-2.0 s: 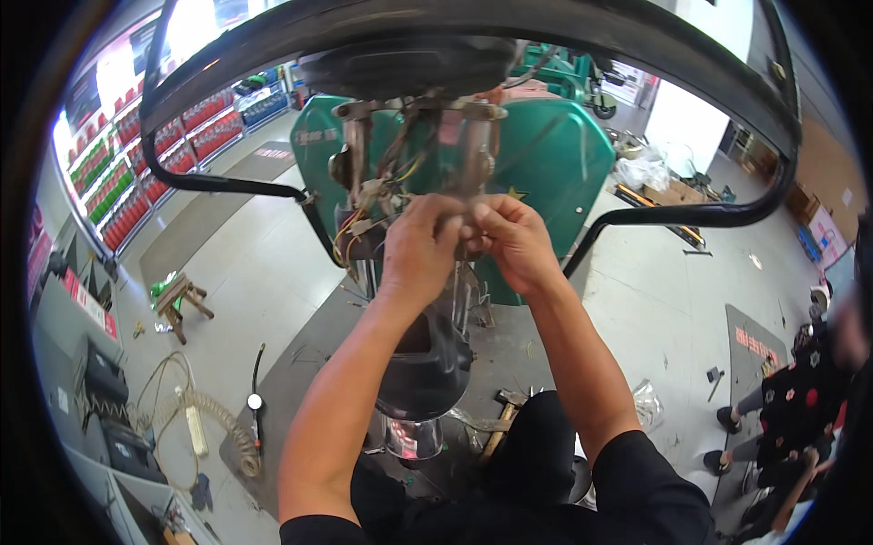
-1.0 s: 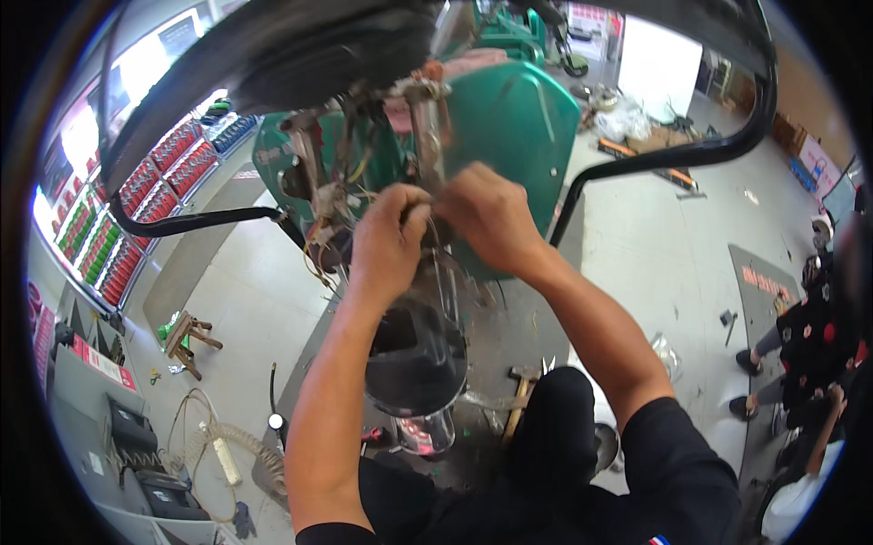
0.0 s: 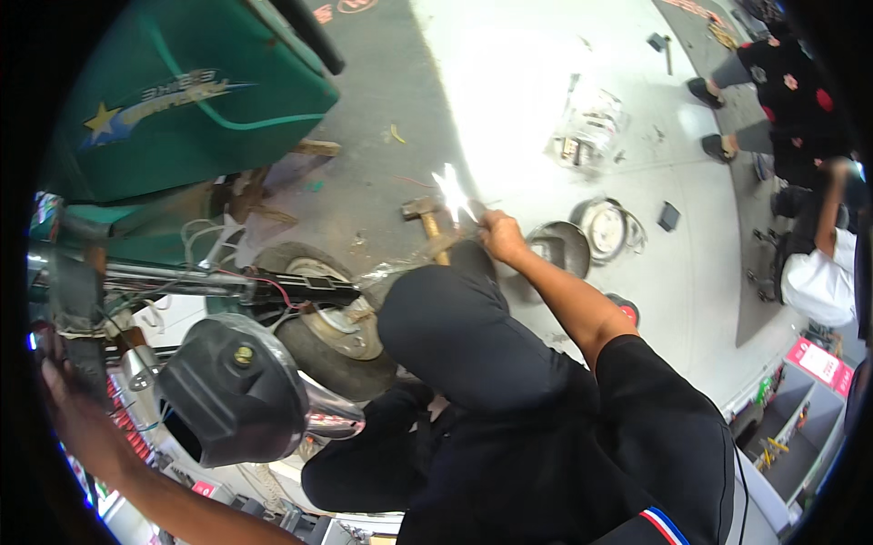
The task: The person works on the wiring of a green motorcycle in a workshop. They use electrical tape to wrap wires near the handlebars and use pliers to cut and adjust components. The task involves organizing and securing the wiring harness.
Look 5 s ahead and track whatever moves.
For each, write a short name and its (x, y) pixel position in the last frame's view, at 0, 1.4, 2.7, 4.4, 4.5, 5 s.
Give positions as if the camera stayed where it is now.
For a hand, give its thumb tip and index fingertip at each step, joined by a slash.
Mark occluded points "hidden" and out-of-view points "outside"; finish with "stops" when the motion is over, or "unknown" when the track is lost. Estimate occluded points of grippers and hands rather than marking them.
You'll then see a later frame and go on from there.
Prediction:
red-handled scissors: (464, 204) (470, 197) (93, 255) (80, 305) (82, 306) (82, 314)
right hand: (484, 229)/(483, 221) (481, 205)/(480, 190) (165, 308)/(99, 204) (137, 338)/(89, 245) (141, 347)/(90, 254) (123, 349)/(81, 290)

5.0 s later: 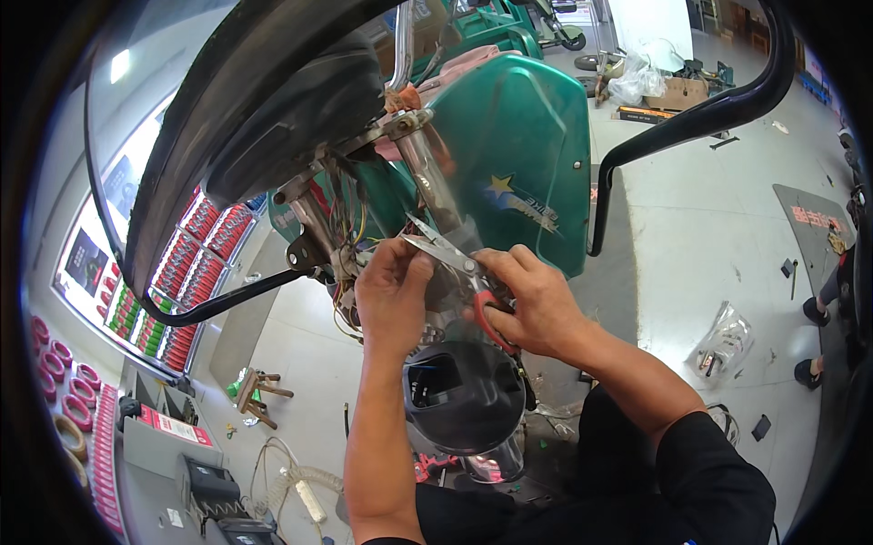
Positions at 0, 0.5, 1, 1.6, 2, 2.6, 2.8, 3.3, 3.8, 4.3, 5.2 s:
red-handled scissors: (472, 270) (471, 270) (474, 271) (483, 251) (493, 242) (491, 266) (493, 268) (521, 266) (523, 266) (496, 262) (499, 278)
thin green wire: (413, 241) (415, 240) (420, 241) (424, 239) (431, 233) (443, 237) (446, 236) (456, 242) (454, 236) (446, 240) (458, 245)
left hand: (424, 254)/(425, 250) (427, 254)/(425, 252) (429, 258)/(422, 253) (444, 247)/(436, 242) (448, 246)/(446, 234) (455, 246)/(449, 238) (461, 255)/(451, 243) (467, 257)/(447, 252) (445, 245)/(446, 227) (448, 248)/(450, 233) (466, 251)/(453, 245)
right hand: (476, 309)/(480, 261) (474, 310)/(479, 263) (485, 306)/(484, 263) (503, 274)/(491, 235) (510, 268)/(497, 229) (485, 306)/(499, 258) (490, 306)/(500, 259) (507, 292)/(515, 255) (521, 304)/(532, 256) (499, 297)/(506, 250) (488, 314)/(497, 268)

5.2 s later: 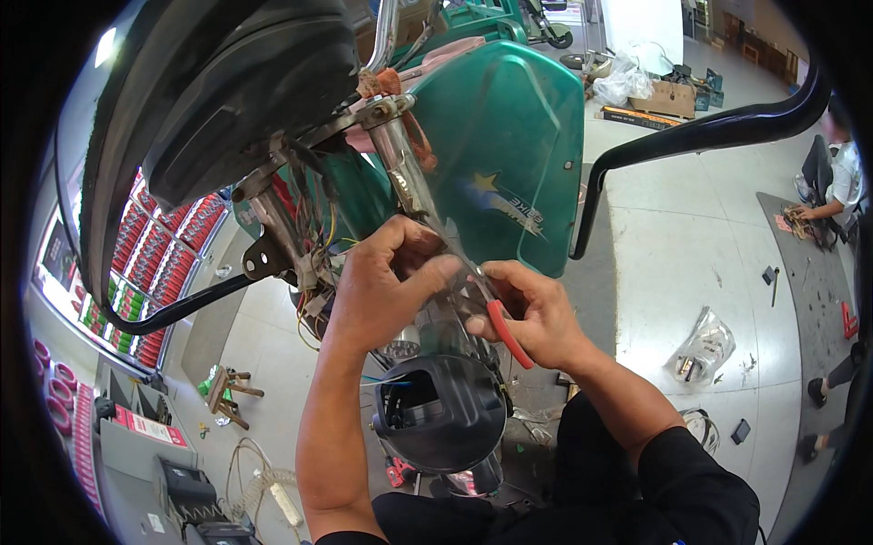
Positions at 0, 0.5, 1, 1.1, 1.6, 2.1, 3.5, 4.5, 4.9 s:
red-handled scissors: (483, 289) (595, 254) (605, 362) (606, 376) (605, 379) hidden hidden hidden hidden
thin green wire: (439, 252) (442, 254) (430, 234) (427, 234) (421, 240) (433, 271) (464, 244) (472, 262) (465, 267)
left hand: (448, 259)/(433, 252) (446, 263)/(428, 252) (421, 239)/(414, 226) (417, 239)/(412, 226) (425, 238)/(422, 230) (419, 268)/(409, 260) (455, 252)/(451, 237) (457, 268)/(462, 256) (447, 271)/(449, 260)
right hand: (471, 329)/(481, 276) (573, 263)/(570, 248) (600, 370)/(612, 357) (601, 383)/(611, 370) (613, 388)/(615, 386) (464, 284)/(454, 252) (472, 240)/(465, 237) (480, 262)/(488, 269) (489, 252)/(490, 259)

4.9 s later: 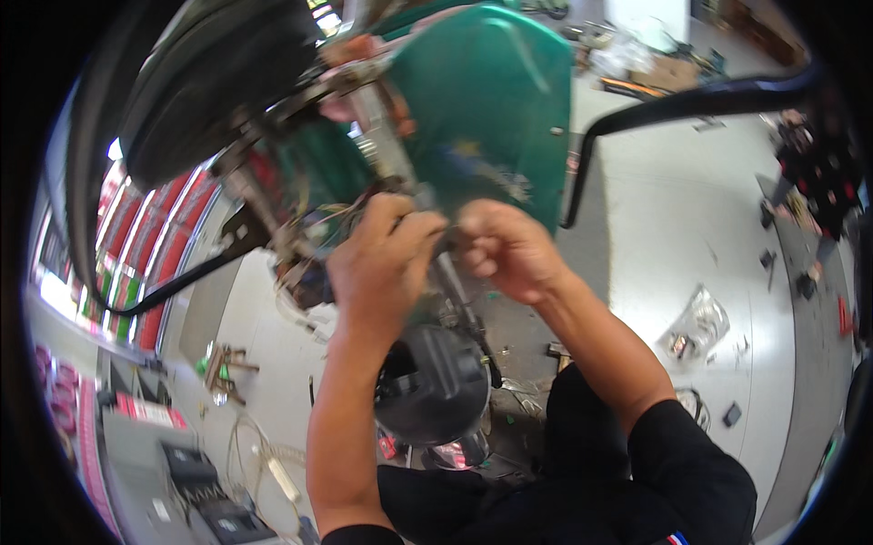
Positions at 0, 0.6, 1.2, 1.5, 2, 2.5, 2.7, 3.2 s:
thin green wire: (453, 229) (438, 211) (528, 256) (535, 277) (522, 287) (513, 298) (514, 304) (528, 294)
thin blue wire: hidden hidden (366, 327) (352, 339) (359, 302) (351, 298) (376, 310) (418, 347)
left hand: (434, 233)/(436, 221) (352, 296)/(340, 276) (304, 318)/(319, 312) (297, 306)/(300, 304) (355, 286)/(341, 279) (357, 332)/(362, 315) (389, 345)/(386, 321) (391, 308)/(369, 263)
right hand: (478, 213)/(479, 221) (439, 223)/(439, 196) (548, 286)/(549, 297) (546, 327)/(546, 332) (534, 332)/(537, 338) (531, 337)/(534, 341) (532, 338)/(535, 342) (545, 330)/(548, 331)

